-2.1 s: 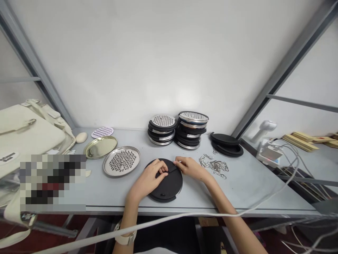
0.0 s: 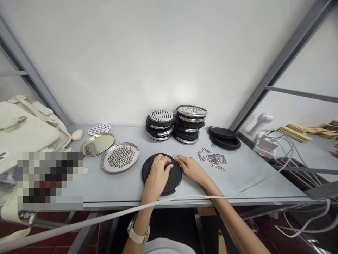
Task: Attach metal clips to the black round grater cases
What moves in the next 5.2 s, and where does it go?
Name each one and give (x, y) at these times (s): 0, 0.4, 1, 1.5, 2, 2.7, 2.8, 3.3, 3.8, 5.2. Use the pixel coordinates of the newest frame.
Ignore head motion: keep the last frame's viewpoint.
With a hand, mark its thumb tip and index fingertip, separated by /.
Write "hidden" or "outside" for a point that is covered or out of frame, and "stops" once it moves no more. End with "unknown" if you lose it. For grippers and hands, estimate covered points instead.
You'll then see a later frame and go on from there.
left hand: (171, 165)/(173, 164) (171, 165)/(172, 166) (171, 164)/(174, 162) (172, 165)/(179, 157) (172, 165)/(181, 158) (170, 166)/(182, 158) (171, 165)/(181, 158) (173, 164)/(182, 157) (173, 164)/(181, 157) (173, 164)/(179, 157)

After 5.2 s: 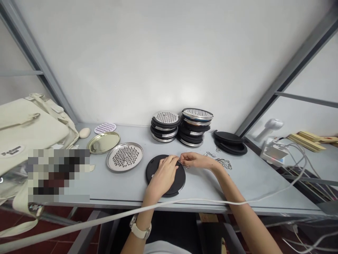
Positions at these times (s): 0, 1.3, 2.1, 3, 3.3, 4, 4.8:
left hand: (177, 166)/(183, 160) (176, 166)/(181, 164) (176, 166)/(179, 166) stops

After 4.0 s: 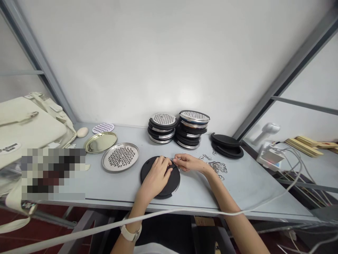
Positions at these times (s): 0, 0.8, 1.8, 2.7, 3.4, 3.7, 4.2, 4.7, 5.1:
right hand: (173, 160)/(178, 166) (173, 161)/(179, 167) (172, 160)/(177, 167) (172, 161)/(178, 168) (173, 162)/(180, 169) (173, 163)/(181, 169) (175, 165)/(183, 170) (180, 170)/(183, 171) (181, 170)/(184, 172)

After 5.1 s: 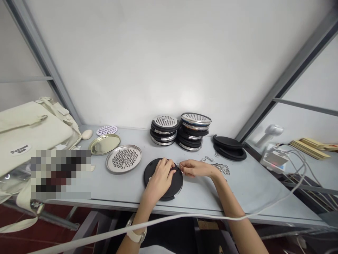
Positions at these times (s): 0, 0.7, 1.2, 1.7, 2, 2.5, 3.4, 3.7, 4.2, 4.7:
left hand: (174, 170)/(176, 170) (174, 170)/(180, 164) (174, 170)/(180, 165) (174, 171)/(180, 164) (174, 171)/(180, 164) (175, 170)/(179, 165) (174, 170)/(177, 169) (175, 170)/(179, 165) (175, 170)/(179, 168) (175, 170)/(179, 168)
right hand: (183, 172)/(187, 174) (184, 173)/(188, 175) (184, 172)/(188, 174) (181, 171)/(185, 174) (179, 171)/(185, 174) (179, 169)/(185, 175) (179, 167)/(185, 174) stops

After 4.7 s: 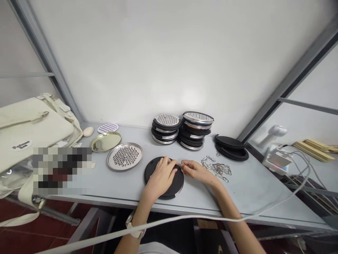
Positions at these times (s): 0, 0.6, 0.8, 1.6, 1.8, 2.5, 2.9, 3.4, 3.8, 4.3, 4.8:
right hand: (180, 165)/(186, 173) (181, 165)/(185, 174) (181, 165)/(183, 171) (181, 165)/(182, 172) (181, 165)/(181, 171) (181, 166)/(180, 171) (181, 166)/(179, 169) (181, 166)/(178, 167) (181, 166)/(178, 169) (180, 166)/(180, 173) (180, 164)/(183, 172)

